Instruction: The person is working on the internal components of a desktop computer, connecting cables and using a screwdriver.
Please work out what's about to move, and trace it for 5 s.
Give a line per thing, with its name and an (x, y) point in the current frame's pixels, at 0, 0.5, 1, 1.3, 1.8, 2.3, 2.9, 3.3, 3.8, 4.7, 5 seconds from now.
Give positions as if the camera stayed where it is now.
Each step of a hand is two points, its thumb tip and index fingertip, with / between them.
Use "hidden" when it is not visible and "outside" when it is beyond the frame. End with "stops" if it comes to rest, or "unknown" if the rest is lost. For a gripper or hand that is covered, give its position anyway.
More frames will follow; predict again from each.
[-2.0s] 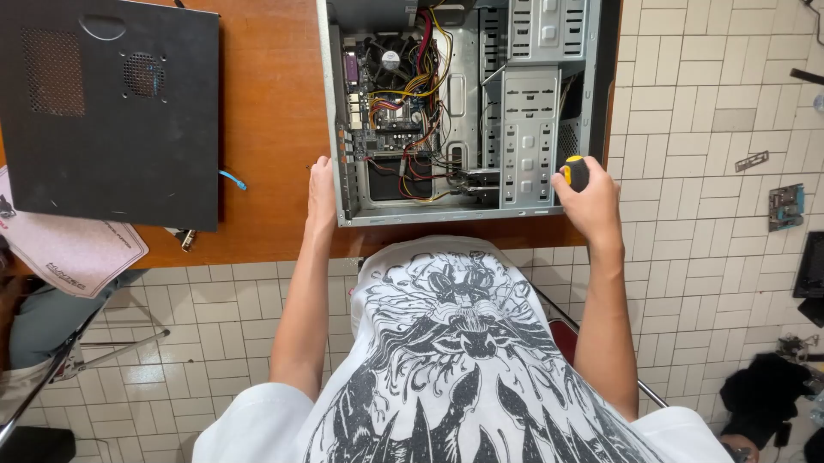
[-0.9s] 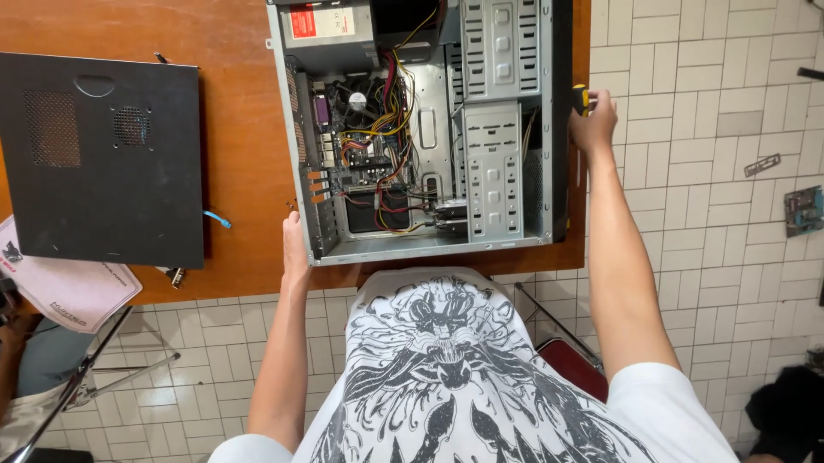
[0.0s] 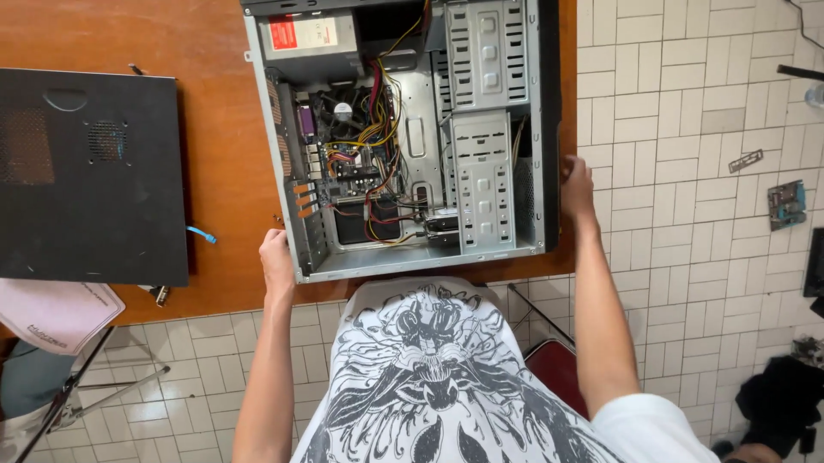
left hand: (292, 246)/(300, 244) (294, 239)/(297, 242) (296, 236)/(295, 240) (298, 234)/(297, 238) (302, 242)/(300, 245) (298, 251)/(297, 250) (295, 239)/(296, 239) (287, 225)/(289, 222) (283, 225)/(285, 222) (280, 223)/(283, 217) (278, 222)/(280, 216)
right hand: (557, 175)/(567, 158) (544, 224)/(563, 202) (492, 246)/(513, 227) (499, 243)/(516, 229) (505, 242)/(516, 234) (514, 238)/(519, 235) (529, 230)/(536, 229) (540, 230)/(547, 231) (538, 221)/(552, 219) (551, 206)/(557, 207) (550, 208)/(557, 208)

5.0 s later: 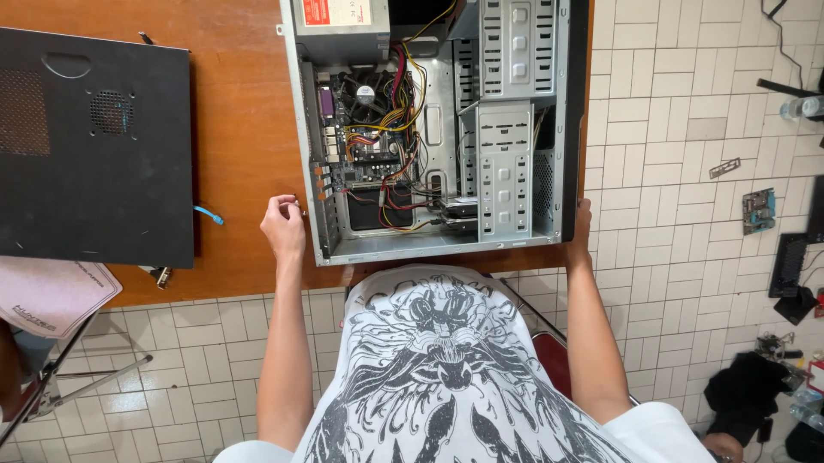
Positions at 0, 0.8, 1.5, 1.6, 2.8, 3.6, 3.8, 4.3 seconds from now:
left hand: (292, 206)/(294, 200) (295, 214)/(293, 202) (294, 214)/(292, 204) (294, 214)/(293, 203) (302, 202)/(308, 192) (307, 195)/(307, 189) stops
right hand: (563, 203)/(568, 203) (552, 213)/(566, 202) (547, 219)/(571, 204) (548, 219)/(571, 204) (549, 217)/(570, 204) (548, 216)/(569, 204) (552, 213)/(571, 205) (571, 191)/(571, 196)

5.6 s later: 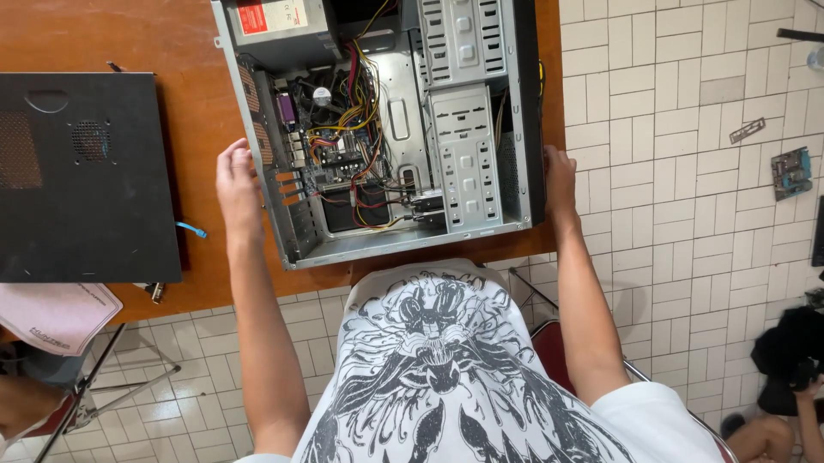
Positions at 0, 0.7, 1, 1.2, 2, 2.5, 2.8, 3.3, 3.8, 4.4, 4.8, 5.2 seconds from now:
left hand: (241, 150)/(243, 142) (276, 165)/(252, 145) (276, 166)/(252, 145) (275, 165)/(251, 144) (412, 154)/(422, 122) (427, 156)/(430, 163) (418, 172)/(428, 156) (400, 181)/(414, 181) (405, 179)/(414, 180) (408, 181)/(416, 177) (410, 182)/(413, 179) (407, 182)/(408, 183)
right hand: (540, 162)/(538, 155) (537, 91)/(544, 80) (507, 93)/(535, 61) (498, 95)/(533, 60) (502, 97)/(530, 68) (503, 96)/(529, 67) (503, 96)/(529, 67) (504, 95)/(530, 67) (504, 97)/(530, 68) (502, 98)/(534, 64) stops

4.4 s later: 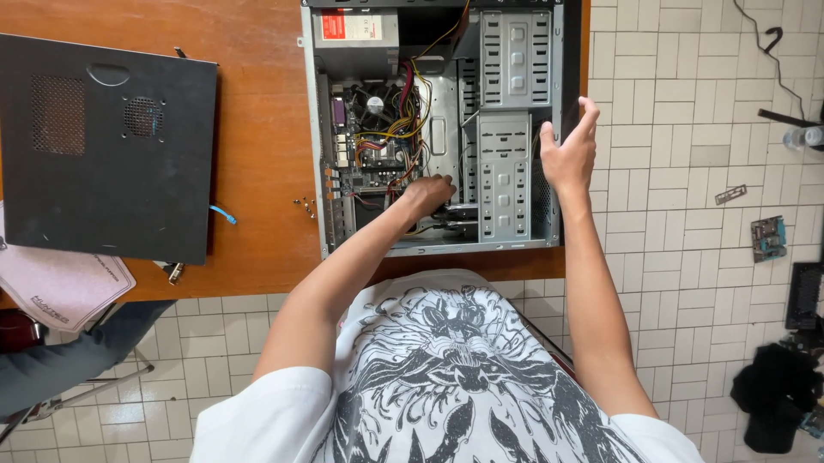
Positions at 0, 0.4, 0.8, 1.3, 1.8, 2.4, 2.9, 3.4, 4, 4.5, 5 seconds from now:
power cable with white connectors: (453, 28) (453, 28) (453, 28) (453, 28) (453, 28) (453, 28) (453, 28) outside outside (470, 56) (446, 133)
left hand: (436, 196)/(443, 193) (437, 197)/(440, 195) (434, 197)/(435, 198) (347, 137)/(362, 124) (321, 102)/(302, 78) (312, 105)/(302, 76) (311, 111)/(305, 73) (311, 113)/(300, 79) (315, 113)/(303, 82) stops
right hand: (548, 126)/(580, 100) (549, 126)/(581, 99) (548, 126)/(580, 99) (546, 131)/(579, 101) (546, 134)/(577, 103) (543, 130)/(579, 96) (539, 126)/(579, 93) outside outside (444, 66)/(461, 47) (429, 150)/(429, 139)

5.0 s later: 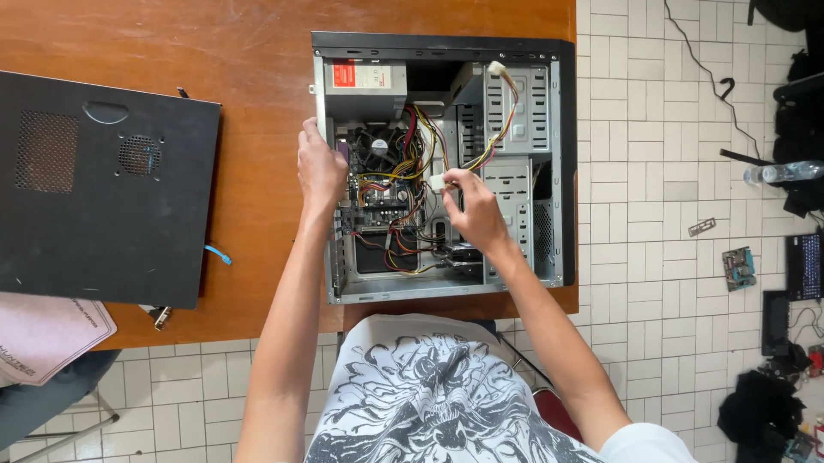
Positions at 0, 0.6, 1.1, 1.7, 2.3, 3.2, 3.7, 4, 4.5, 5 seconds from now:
power cable with white connectors: (457, 174) (445, 163) (445, 125) (446, 117) (450, 118) stops
left hand: (328, 154)/(318, 121) (327, 155)/(318, 121) (325, 155)/(315, 123) (326, 155)/(316, 122) (327, 157)/(319, 124) (327, 103)/(318, 95) (327, 102)/(313, 94) (327, 101)/(315, 95) (326, 120)/(309, 71) (319, 131)/(308, 72)
right hand: (441, 190)/(442, 180) (434, 181)/(432, 174) (450, 135)/(452, 131) (455, 128)/(455, 120) (452, 150)/(450, 155) (553, 113)/(573, 92) (552, 113)/(569, 94) (550, 113)/(570, 93) stops

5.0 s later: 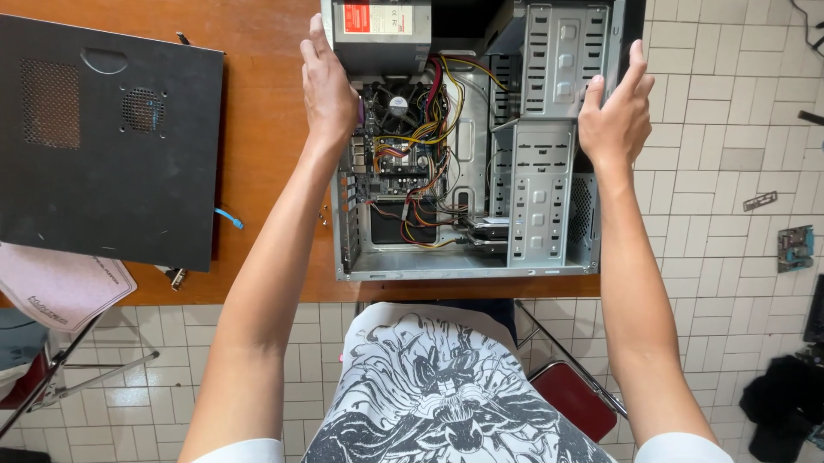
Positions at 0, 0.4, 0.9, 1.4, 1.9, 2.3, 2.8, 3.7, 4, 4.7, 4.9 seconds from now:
black computer side panel: (107, 144) (107, 144) (107, 144) (107, 144) (107, 144) (107, 144) (112, 146) (57, 102) (81, 110) (86, 119) (92, 116)
blue SATA cable: (230, 216) (230, 216) (230, 216) (230, 216) (230, 216) (230, 216) (230, 216) (230, 216) (230, 216) (235, 179) (243, 172)
left hand: (329, 87)/(315, 14) (326, 78)/(313, 17) (331, 81)/(324, 30) (329, 83)/(313, 14) (338, 74)/(316, 17) (260, 133)/(236, 111) (208, 245)/(182, 204) (135, 196)/(133, 126) (204, 195)/(205, 199) (196, 212)/(220, 179) (208, 212)/(229, 172)

